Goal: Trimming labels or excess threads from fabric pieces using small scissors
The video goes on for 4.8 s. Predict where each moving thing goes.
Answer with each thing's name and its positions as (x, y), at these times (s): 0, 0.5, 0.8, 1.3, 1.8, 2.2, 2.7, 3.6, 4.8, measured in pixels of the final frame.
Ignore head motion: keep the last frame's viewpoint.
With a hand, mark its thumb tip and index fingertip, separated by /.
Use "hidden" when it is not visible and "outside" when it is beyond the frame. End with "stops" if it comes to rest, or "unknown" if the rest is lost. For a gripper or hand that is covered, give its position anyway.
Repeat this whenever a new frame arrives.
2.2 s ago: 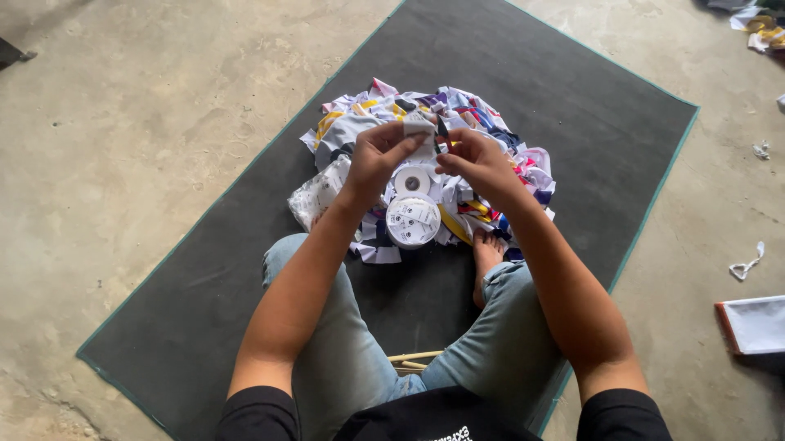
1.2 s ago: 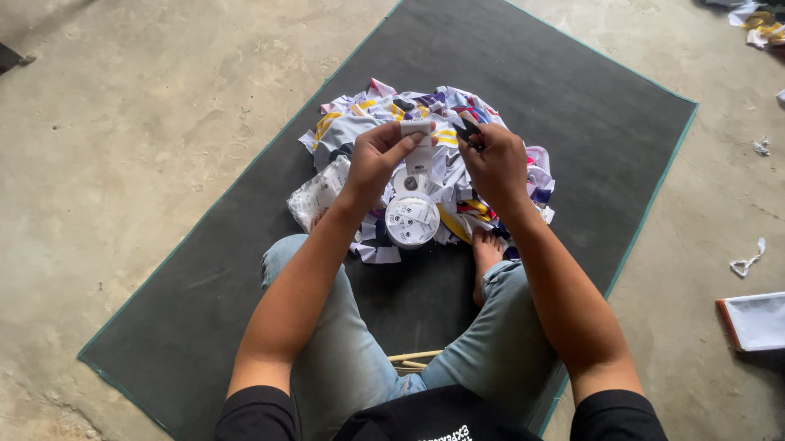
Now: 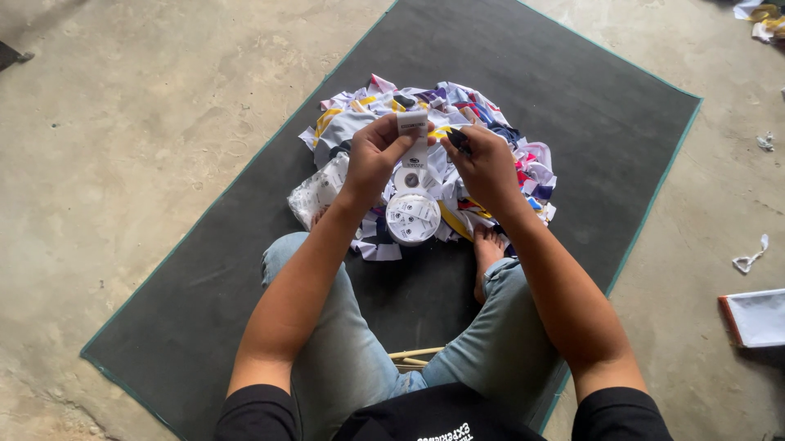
small black thread snips: (459, 141) (443, 152) (438, 152) (440, 153) (429, 154) (435, 171) (434, 155) (444, 159) (478, 139)
white printed garment label: (413, 137) (421, 149) (414, 153) (413, 154) (399, 141) (408, 149) (414, 154) (409, 138) (424, 162)
left hand: (422, 133)/(425, 118) (437, 155)/(435, 133) (428, 143)/(422, 132) (425, 143)/(423, 132) (411, 128)/(406, 121) (421, 133)/(416, 125) (427, 141)/(423, 131) (419, 138)/(418, 130) (423, 147)/(425, 138)
right hand: (443, 140)/(457, 157) (431, 165)/(445, 178) (431, 164)/(437, 157) (429, 160)/(438, 145) (437, 143)/(425, 140) (446, 129)/(437, 126) (421, 175)/(418, 164) (443, 182)/(437, 183) (467, 121)/(479, 133)

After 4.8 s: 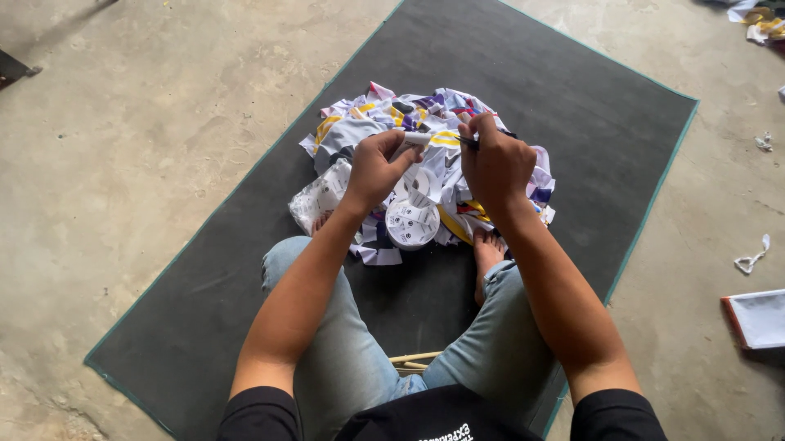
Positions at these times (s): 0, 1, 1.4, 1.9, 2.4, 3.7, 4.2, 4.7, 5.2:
small black thread snips: (472, 142) (455, 147) (452, 148) (452, 150) hidden hidden hidden hidden hidden
white printed garment label: (420, 165) (421, 156) (420, 168) (423, 167) (432, 173) stops
left hand: (419, 150)/(421, 142) (426, 151)/(421, 121) (426, 152)/(431, 129) (431, 158)/(433, 122) (441, 170)/(443, 128) stops
right hand: (461, 124)/(474, 136) (458, 151)/(461, 147) (458, 151)/(461, 146) (457, 150)/(462, 140) (455, 147)/(462, 145) (452, 145)/(460, 138) (453, 142)/(458, 135) stops

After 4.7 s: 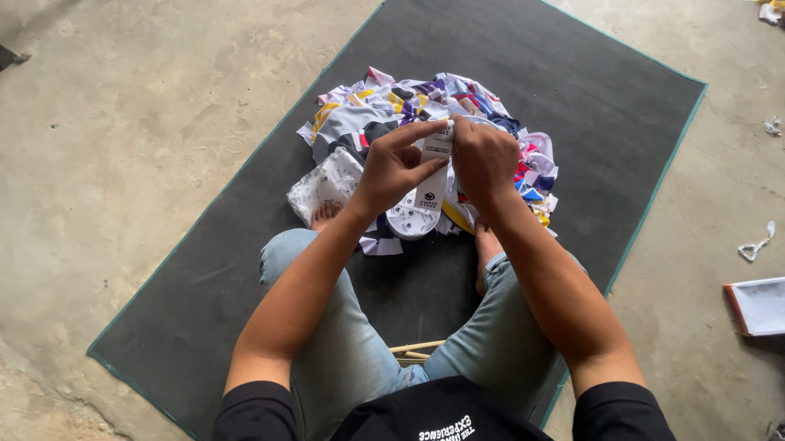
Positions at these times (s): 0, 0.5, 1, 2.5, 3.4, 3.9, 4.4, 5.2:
small black thread snips: hidden hidden hidden (453, 132) (465, 118) (451, 123) (461, 136) (459, 145)
white printed garment label: (434, 165) (434, 165) (435, 166) (429, 155) (415, 152) (415, 148) (424, 155) (434, 166)
left hand: (442, 162)/(445, 121) (441, 161)/(444, 120) (444, 162)/(446, 120) (438, 157)/(428, 102) (423, 140)/(416, 102) (425, 144)/(416, 98) (435, 156)/(433, 106) (442, 169)/(447, 113)
right hand: (456, 129)/(459, 122) (456, 129)/(456, 119) (453, 133)/(456, 122) (455, 147)/(458, 130) (460, 130)/(452, 135) (458, 133)/(452, 128) (461, 137)/(468, 138) (455, 143)/(459, 142)

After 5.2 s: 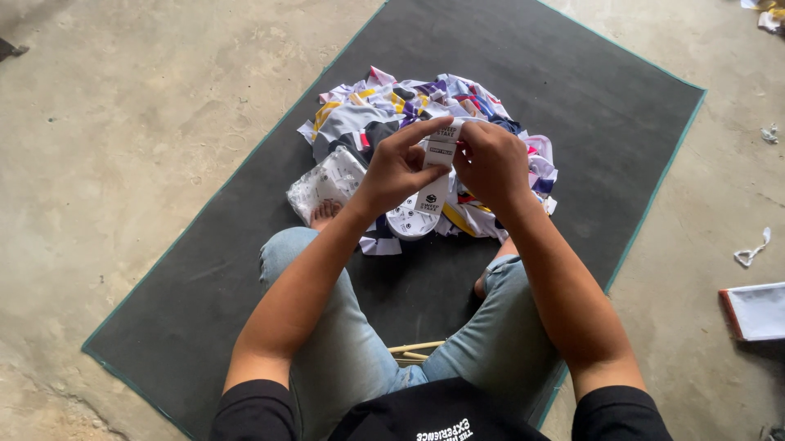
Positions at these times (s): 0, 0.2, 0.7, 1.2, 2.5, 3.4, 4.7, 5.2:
small black thread snips: (461, 146) (460, 146) hidden hidden (459, 144) (491, 142) hidden hidden
white printed garment label: (437, 167) (437, 168) (437, 169) (436, 169) (437, 169) (459, 194) hidden hidden
left hand: (445, 170)/(451, 114) (447, 169)/(451, 114) (449, 173)/(452, 118) (450, 176)/(453, 118) (449, 172)/(449, 113) (433, 161)/(440, 129) (467, 136)/(456, 90) (443, 121)/(433, 80)
right hand: (458, 144)/(462, 142) (458, 145)/(462, 144) (455, 142)/(463, 143) (452, 142)/(463, 142) (458, 141)/(468, 144) (470, 164)/(474, 165) (400, 203)/(405, 203) (386, 193)/(387, 189)

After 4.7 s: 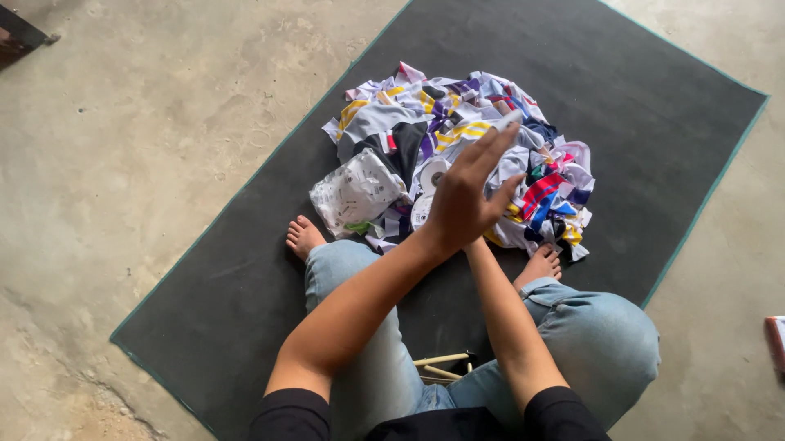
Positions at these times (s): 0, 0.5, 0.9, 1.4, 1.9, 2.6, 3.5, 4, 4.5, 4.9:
small black thread snips: hidden hidden hidden (501, 148) (562, 127) (532, 149) (523, 167) (514, 195) (518, 169) (534, 148)
long white label ribbon: hidden hidden (474, 169) (436, 173) (469, 208) (466, 205) (465, 183) (433, 163) (428, 204) hidden
white printed garment label: hidden hidden hidden hidden (490, 167) (489, 205) (487, 198) (489, 241) (482, 216) (503, 200)
left hand: (525, 178)/(519, 129) (501, 165)/(495, 119) (479, 134)/(487, 121) (432, 125)/(431, 100) (454, 214)/(460, 170) (452, 211)/(462, 172) (464, 151)/(476, 145) (394, 115)/(401, 113) (403, 177)/(386, 127) (494, 231)/(496, 143)
right hand: (430, 218)/(435, 218) (416, 208)/(417, 203) (444, 216)/(442, 213) (474, 168)/(467, 152) (520, 147)/(503, 120) (491, 174)/(482, 160) (484, 194)/(472, 186) (479, 230)/(463, 233) (484, 200)/(468, 196) (498, 171)/(491, 172)

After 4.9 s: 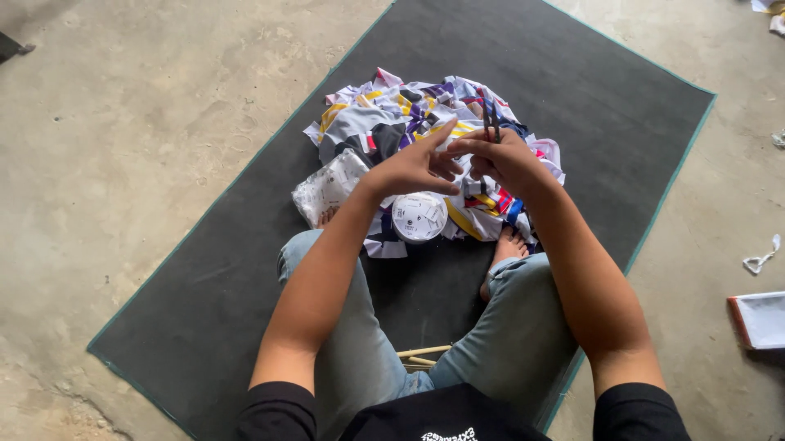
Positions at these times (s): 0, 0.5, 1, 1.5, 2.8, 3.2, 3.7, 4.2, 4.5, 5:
small black thread snips: (491, 123) (501, 132) (488, 148) (476, 131) (482, 151) stops
white printed garment label: (466, 172) (458, 142) (445, 141) (439, 143) (451, 169) stops
left hand: (458, 197)/(458, 120) (457, 154)/(462, 116) (442, 133)/(444, 100) (439, 139)/(443, 93) (451, 170)/(467, 120) stops
right hand: (461, 145)/(455, 146) (466, 153)/(456, 157) (461, 174)/(446, 177) (472, 149)/(467, 146) (472, 155)/(474, 155) (475, 153)/(479, 154) stops

